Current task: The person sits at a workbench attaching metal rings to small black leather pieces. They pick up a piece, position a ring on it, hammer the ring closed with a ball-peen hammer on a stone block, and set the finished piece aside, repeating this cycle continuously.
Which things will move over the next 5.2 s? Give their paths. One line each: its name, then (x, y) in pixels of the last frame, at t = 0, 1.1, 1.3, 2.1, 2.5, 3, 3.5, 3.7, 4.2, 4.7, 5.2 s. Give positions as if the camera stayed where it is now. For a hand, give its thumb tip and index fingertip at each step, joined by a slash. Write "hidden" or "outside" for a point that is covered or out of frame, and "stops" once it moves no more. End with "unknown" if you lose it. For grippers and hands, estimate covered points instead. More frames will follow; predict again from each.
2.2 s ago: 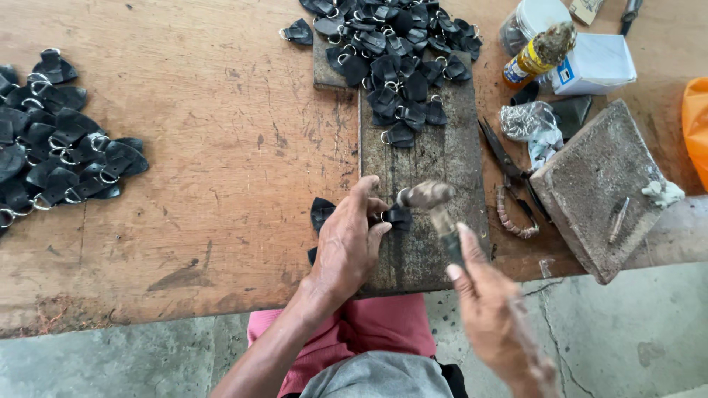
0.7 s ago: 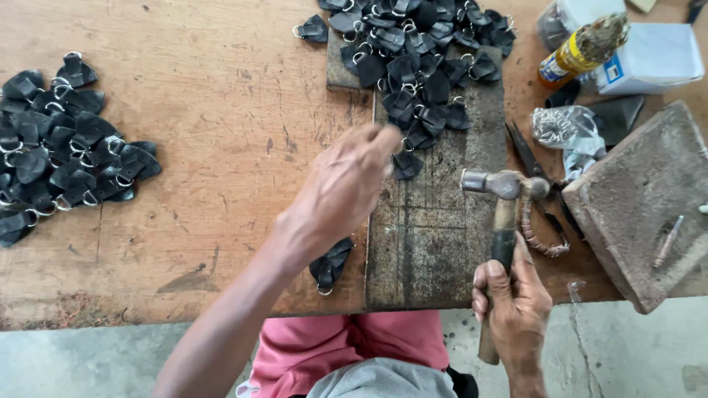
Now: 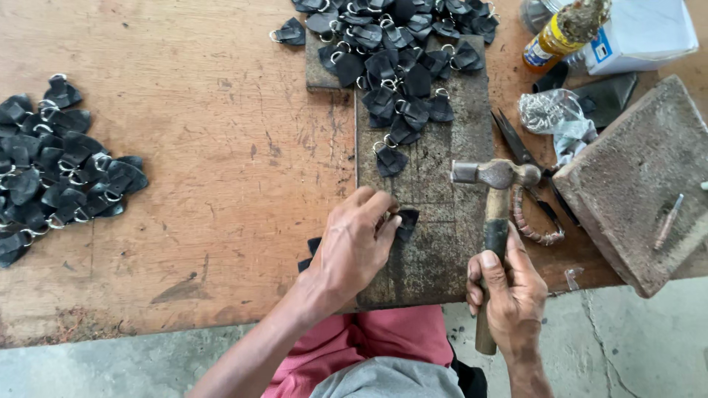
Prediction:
ball-peen hammer: (497, 206) (514, 258) (500, 237) (494, 211) (491, 212) (491, 209) (551, 226) (445, 220) (467, 239) (458, 232) (493, 217)
black leather tab with ring: (405, 222) (401, 221) (400, 222) (388, 136) stops
black leather tab with ring: (315, 245) (315, 245) (315, 245) (315, 245) (341, 222) (395, 209) (401, 214) (403, 214) (408, 217) (410, 216) (401, 163)
black leather tab with ring: (304, 265) (304, 265) (304, 265) (304, 265) (304, 265) (304, 265) (304, 265) (304, 265) (304, 265) (304, 265) (341, 244)
left hand: (399, 216)/(392, 211) (400, 229)/(381, 173) (401, 230)/(381, 176) (362, 178)/(365, 177) (352, 217)/(357, 192) (377, 224)/(378, 203) (388, 225)/(376, 186) (391, 225)/(382, 191) (396, 229)/(388, 192) (400, 230)/(386, 194) (358, 250)/(341, 234)
right hand: (487, 257)/(502, 215) (494, 303)/(522, 256) (509, 305)/(536, 255) (484, 262)/(496, 224) (481, 265)/(494, 225) (483, 264)/(494, 224) (514, 274)/(547, 224) (465, 274)/(475, 223) (480, 287)/(502, 236) (469, 292)/(488, 235) (486, 270)/(497, 229)

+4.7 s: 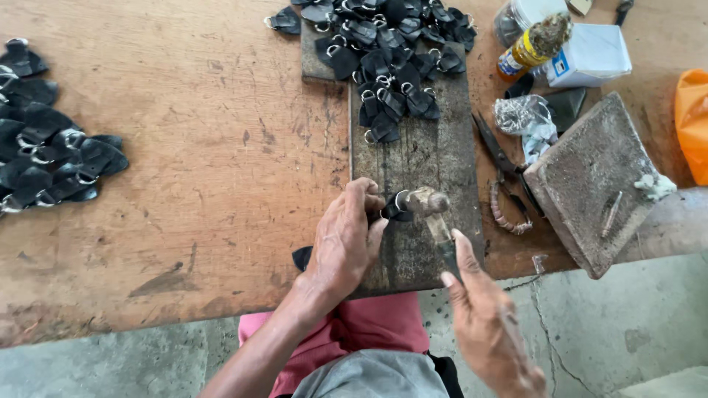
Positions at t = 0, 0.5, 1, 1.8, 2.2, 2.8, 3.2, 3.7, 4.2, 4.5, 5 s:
ball-peen hammer: (437, 226) (467, 213) (466, 212) (451, 224) (546, 254) (437, 228) (433, 228) (516, 222) (495, 228) (437, 234) (431, 223)
black leather tab with ring: (396, 209) (393, 156) stops
black leather tab with ring: (302, 258) (340, 234) (374, 212) (391, 214) (390, 211) (389, 206) (389, 208) (393, 208) (391, 207) stops
left hand: (382, 224)/(370, 188) (344, 242)/(327, 227) (352, 240)/(356, 221) (371, 234)/(359, 182) (377, 230)/(364, 181) (380, 231)/(375, 196) (379, 224)/(374, 186) (381, 222)/(368, 185) (384, 225)/(370, 192) stops
right hand: (447, 282)/(464, 228) (461, 262)/(470, 224) (461, 260)/(471, 222) (461, 274)/(481, 223) (502, 291)/(533, 254) (444, 280)/(460, 233) (439, 280)/(453, 231) (509, 273)/(540, 222) (490, 288)/(517, 241) (443, 289)/(457, 240) (450, 279)/(461, 229)

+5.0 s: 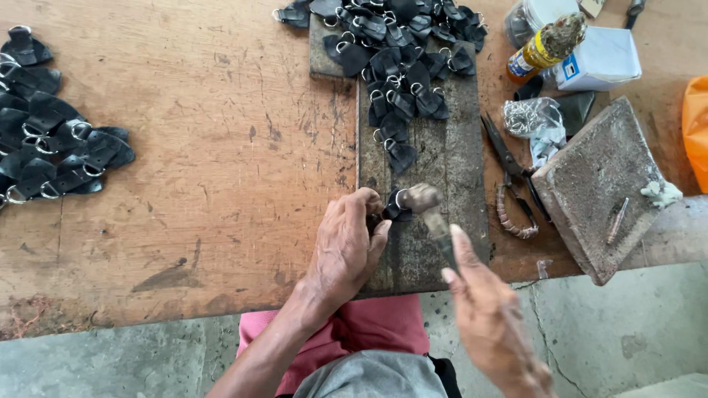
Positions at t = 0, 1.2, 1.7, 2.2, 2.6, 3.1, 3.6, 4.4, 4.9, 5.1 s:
ball-peen hammer: (435, 224) (454, 205) (462, 205) (473, 189) (479, 163) (495, 155) (680, 230) (698, 213) outside outside
square brown slab: (603, 189) (603, 189) (603, 189) (603, 189) (603, 189) (603, 189) (603, 189) (595, 197) (637, 201) (591, 215)
thin metal punch: (617, 220) (617, 220) (617, 220) (617, 220) (617, 220) (617, 220) (617, 220) (601, 232) (615, 255) (573, 258)
black leather tab with ring: (395, 206) (398, 211) (386, 149) (382, 152) (387, 139) hidden hidden hidden hidden hidden
large pile of black leather tabs: (393, 42) (393, 42) (393, 42) (393, 42) (393, 42) (385, 16) stops
left hand: (385, 226)/(373, 197) (381, 210)/(387, 203) (373, 179)/(390, 172) (371, 188)/(386, 170) (375, 185)/(384, 153) (411, 126)/(420, 98) (514, 200)/(496, 181) (532, 216)/(505, 168) (549, 249)/(532, 188) (484, 282)/(454, 206)
right hand: (452, 281)/(465, 231) (454, 251)/(462, 213) (446, 251)/(457, 213) (437, 247)/(448, 212) (442, 227)/(456, 196) (450, 228)/(464, 196) (558, 264)/(569, 287) (566, 256)/(584, 245) (597, 287)/(602, 295) (565, 295)/(577, 305)

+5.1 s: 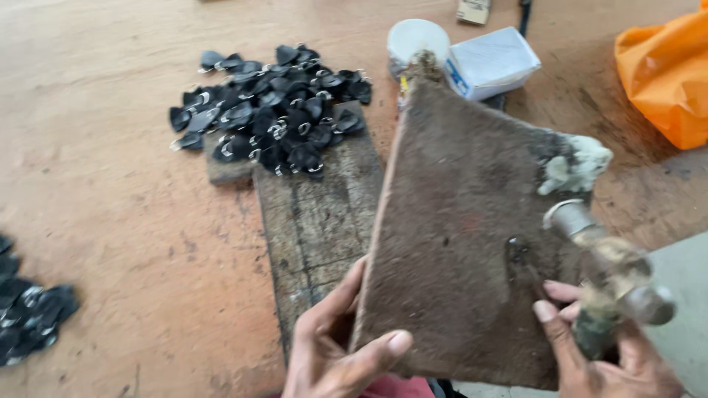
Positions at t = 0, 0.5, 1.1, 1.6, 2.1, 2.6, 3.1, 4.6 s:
ball-peen hammer: (601, 301) (383, 293) (416, 206) (402, 188) (386, 181) stops
square brown slab: (476, 243) (340, 291) (328, 284) (339, 268) (329, 256) stops
thin metal punch: (529, 271) (382, 278) (382, 278) (382, 278) (386, 255) hidden hidden (345, 237)
large pile of black leather tabs: (274, 108) (274, 108) (274, 108) (274, 108) (274, 108) (274, 108) (274, 108) (298, 130)
left hand: (402, 337)/(380, 255) (312, 362)/(292, 315) outside/(301, 301) (365, 371)/(341, 292) (340, 299)/(320, 249) (431, 353)/(443, 303) (311, 198)/(307, 194) (280, 50)/(273, 41)
right hand: (549, 308)/(568, 317) (408, 303)/(416, 287) (424, 242)/(437, 233) (438, 220)/(437, 201) (399, 260)/(406, 251) (382, 176)/(392, 180) (386, 181)/(403, 178) (271, 38)/(287, 48)

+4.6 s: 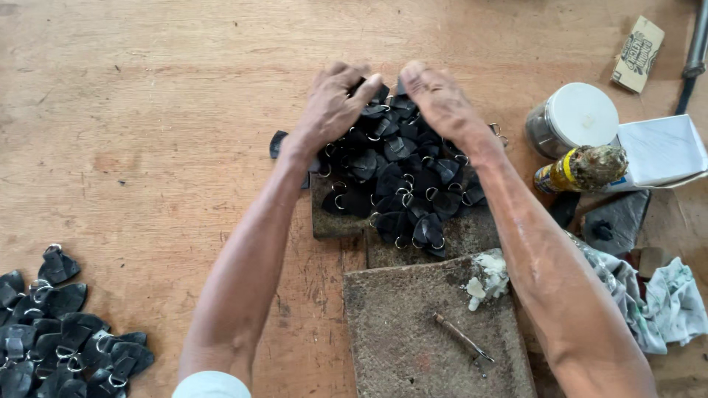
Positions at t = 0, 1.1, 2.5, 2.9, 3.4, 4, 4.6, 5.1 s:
large pile of black leather tabs: (393, 164) (421, 184) (421, 184) (421, 184) (409, 192) (382, 209) (389, 210) (389, 210)
small pile of black leather tabs: (55, 343) (31, 350) (183, 110) (181, 128) stops
left hand: (396, 68)/(382, 48) (218, 325)/(88, 308) (257, 131)/(192, 36) (246, 145)/(162, 71) (363, 174)/(332, 116) (340, 240)/(325, 194) (335, 231)/(326, 216) (355, 242)/(348, 235)
right hand: (394, 55)/(394, 59) (198, 310)/(153, 220) (189, 161)/(161, 72) (279, 147)/(280, 109) (375, 108)/(395, 83) (360, 176)/(352, 142) (460, 323)/(457, 289) (446, 317)/(454, 291)

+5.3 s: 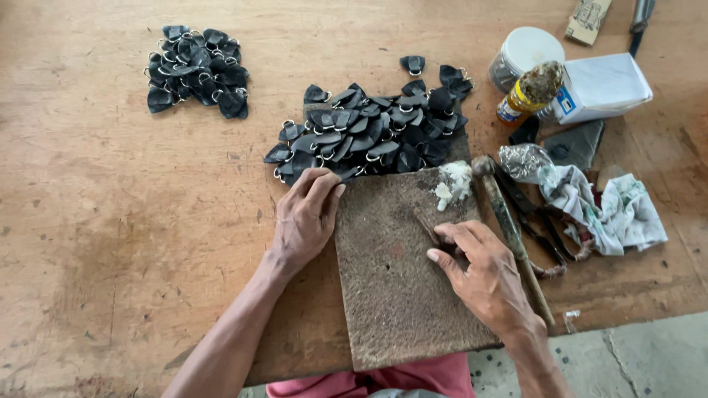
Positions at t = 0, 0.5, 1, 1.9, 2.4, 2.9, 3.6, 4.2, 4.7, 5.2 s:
thin metal punch: (430, 232) (435, 240) (436, 238) (448, 253) (443, 244) stops
black leather tab with ring: hidden (321, 212) (324, 211) (342, 219) (368, 245) (380, 259) (371, 237) (389, 249) (388, 252) (391, 258)
left hand: (341, 187)/(336, 180) (312, 224)/(310, 221) (313, 223)/(313, 219) (346, 233)/(335, 233) (363, 253)/(345, 273) (372, 271)/(371, 266) (376, 266)/(360, 216) (389, 271)/(392, 224) (390, 277)/(385, 223) (389, 293)/(383, 232)
right hand: (432, 256)/(438, 230) (449, 285)/(456, 265) (450, 291)/(457, 269) (464, 304)/(471, 286) (579, 289)/(582, 290) (567, 302)/(567, 291) (551, 261)/(549, 254) (544, 254)/(545, 251) (544, 258)/(543, 257) (539, 305)/(542, 287)

